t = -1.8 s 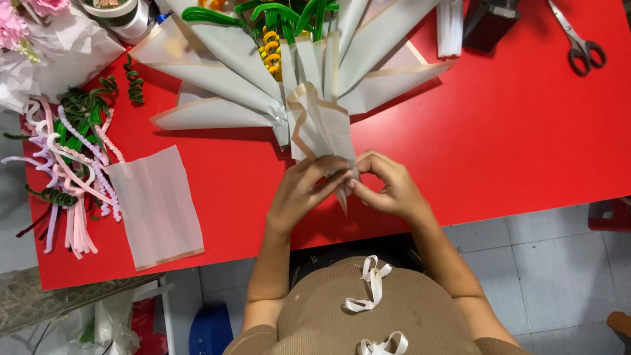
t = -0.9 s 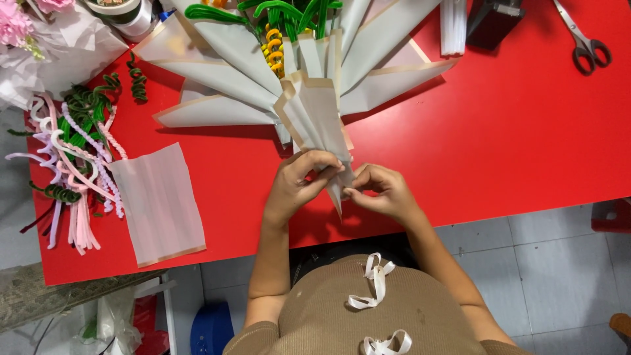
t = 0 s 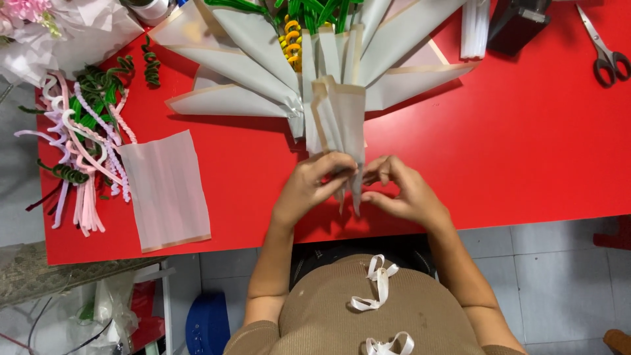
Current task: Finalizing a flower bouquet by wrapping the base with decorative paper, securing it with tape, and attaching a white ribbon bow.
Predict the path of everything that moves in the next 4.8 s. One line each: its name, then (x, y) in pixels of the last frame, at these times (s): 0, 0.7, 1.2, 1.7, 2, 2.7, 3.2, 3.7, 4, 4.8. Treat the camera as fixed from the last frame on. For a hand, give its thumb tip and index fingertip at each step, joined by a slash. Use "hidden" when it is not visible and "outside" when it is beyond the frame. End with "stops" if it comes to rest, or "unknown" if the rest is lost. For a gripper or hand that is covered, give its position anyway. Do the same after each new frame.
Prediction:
pleated translucent wrapping paper: (341, 138) (296, 96) (310, 94) (301, 88) (300, 92) stops
left hand: (353, 179)/(358, 167) (298, 114)/(295, 94) (314, 108)/(307, 89) (308, 108)/(301, 74) (304, 110)/(297, 75) (307, 118)/(302, 63) (300, 133)/(300, 103) (290, 143)/(302, 117) (289, 146)/(303, 117) (279, 137)/(301, 117)
right hand: (362, 196)/(382, 185) (370, 164)/(382, 160) (350, 129)/(360, 125) (304, 118)/(304, 100) (302, 124)/(299, 102) (304, 118)/(301, 106) (311, 113)/(306, 107) (308, 113)/(298, 98) (311, 113)/(299, 100) (363, 93)/(345, 75)

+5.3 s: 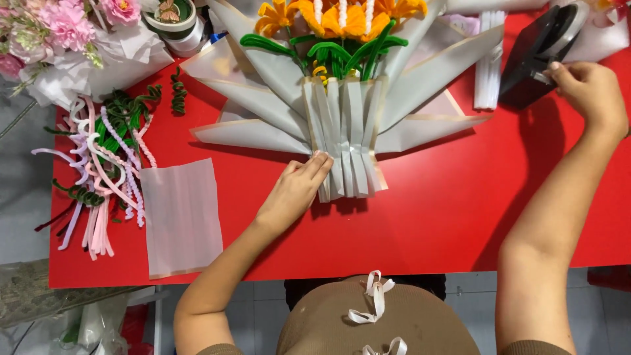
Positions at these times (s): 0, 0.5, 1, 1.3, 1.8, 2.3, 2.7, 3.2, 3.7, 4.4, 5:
strip of clear tape: hidden (565, 67) (553, 98) (542, 100) (527, 101) (521, 101) (516, 99) (520, 120) (346, 157) (310, 166) (293, 179)
left hand: (301, 180)/(329, 159) (301, 180)/(330, 160) (300, 180)/(329, 159) (301, 180)/(330, 160) (304, 181)/(332, 159) (305, 180)/(333, 160) (305, 179)/(332, 159) (301, 180)/(329, 159) (306, 183)/(332, 160) (310, 182)/(329, 169) (321, 183)/(319, 177)
right hand: (554, 67)/(553, 84) (582, 53)/(571, 69) (566, 110)/(545, 121) (540, 111)/(526, 126) (517, 112)/(508, 123) (510, 110)/(500, 123) (505, 108)/(492, 122) (536, 120)/(527, 135) (354, 162)/(364, 170) (317, 166)/(329, 180) (288, 179)/(303, 197)

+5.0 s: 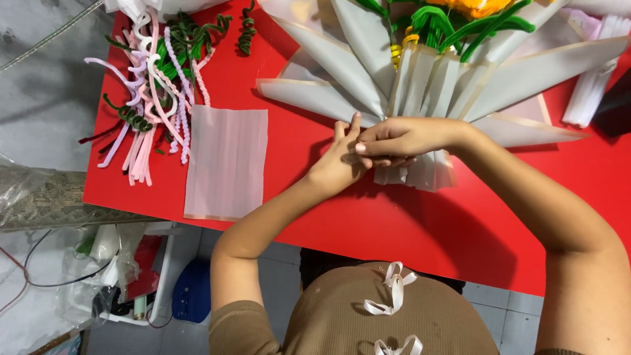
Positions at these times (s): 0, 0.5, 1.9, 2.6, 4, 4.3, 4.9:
strip of clear tape: (363, 150) (363, 146) (392, 124) (395, 124) (390, 123) stops
left hand: (376, 161)/(372, 154) (370, 161)/(368, 158) (360, 151)/(395, 141) (357, 155)/(381, 144) (357, 152)/(383, 142) stops
right hand: (359, 149)/(369, 172) (362, 145)/(378, 165) (401, 114)/(408, 108) (403, 120)/(412, 138) (393, 119)/(404, 136) (399, 121)/(407, 135) (403, 125)/(412, 139)

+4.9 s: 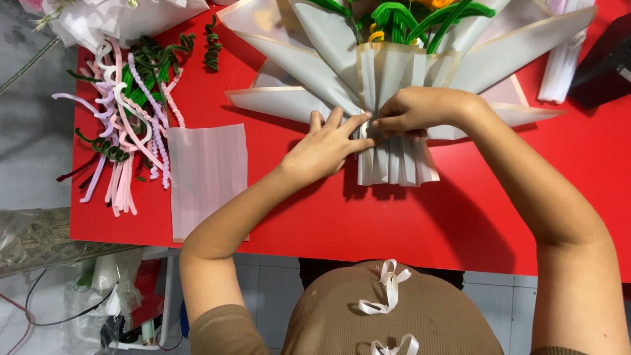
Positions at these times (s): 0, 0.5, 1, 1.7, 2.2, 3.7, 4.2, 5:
left hand: (337, 156)/(367, 142) (338, 155)/(367, 142) (339, 156)/(372, 140) (341, 155)/(373, 140) (340, 158)/(369, 141) (333, 162)/(373, 141) (333, 147)/(368, 120) (328, 161)/(351, 128)
right hand: (380, 127)/(391, 140) (380, 122)/(399, 136) (386, 123)/(401, 132) (379, 118)/(385, 117) (401, 113)/(392, 104) (412, 145)/(397, 137) (409, 141)/(392, 133) (418, 138)/(395, 134)

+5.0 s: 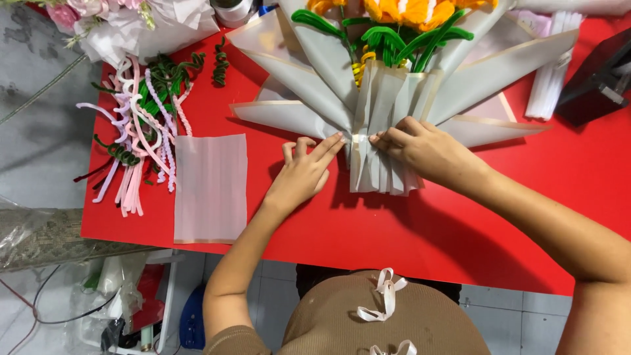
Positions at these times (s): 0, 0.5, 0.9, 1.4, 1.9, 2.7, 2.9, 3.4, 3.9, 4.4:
pleated translucent wrapping paper: (376, 130) (377, 133) (378, 133) (371, 132) (375, 150) (381, 151) stops
strip of clear tape: (359, 139) (362, 155) stops
white ribbon bow: hidden hidden hidden hidden hidden hidden outside (330, 41) (429, 221) (486, 203)
left hand: (320, 170)/(341, 139) (330, 163)/(355, 136) (341, 154)/(370, 129) (319, 164)/(342, 133) (248, 45)/(255, 40) outside outside (290, 41)/(296, 26) (417, 215)/(429, 215) (300, 193)/(312, 177)
right hand: (404, 150)/(383, 145) (410, 156)/(382, 146) (399, 153)/(379, 140) (394, 152)/(368, 137) (395, 174)/(372, 160) (401, 181)/(373, 156) (405, 181)/(373, 157) (407, 181)/(404, 138) (448, 232)/(447, 230) (498, 210)/(511, 220)

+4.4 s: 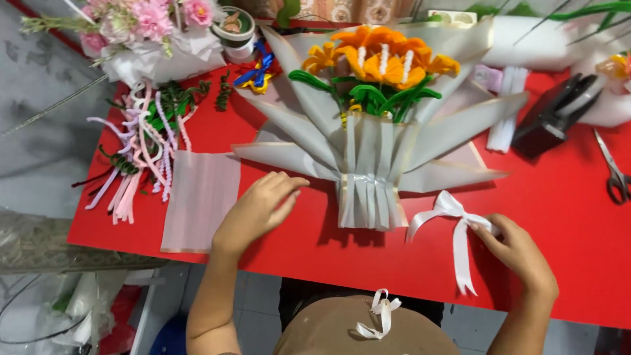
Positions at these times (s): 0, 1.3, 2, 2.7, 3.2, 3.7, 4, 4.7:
roll of white tape: (233, 25) outside (376, 230) (371, 246) (408, 241) (459, 230) (479, 235) (473, 226)
black-handled scissors: (614, 173) (614, 173) (614, 173) (614, 173) (614, 173) (614, 173) (623, 178) (571, 213)
left hand: (295, 197)/(306, 183) (279, 33)/(277, 20) (340, 233)/(349, 227) (338, 252)/(350, 251) (411, 246)/(415, 242) (471, 233)/(467, 233) (495, 216)/(493, 217) (485, 199)/(488, 203)
right hand: (472, 226)/(484, 236) (493, 225)/(493, 212) (407, 259)/(411, 215) (407, 244)/(403, 242) (422, 243)/(419, 244) (616, 184)/(617, 167) (616, 192)/outside (585, 232)/(578, 208)

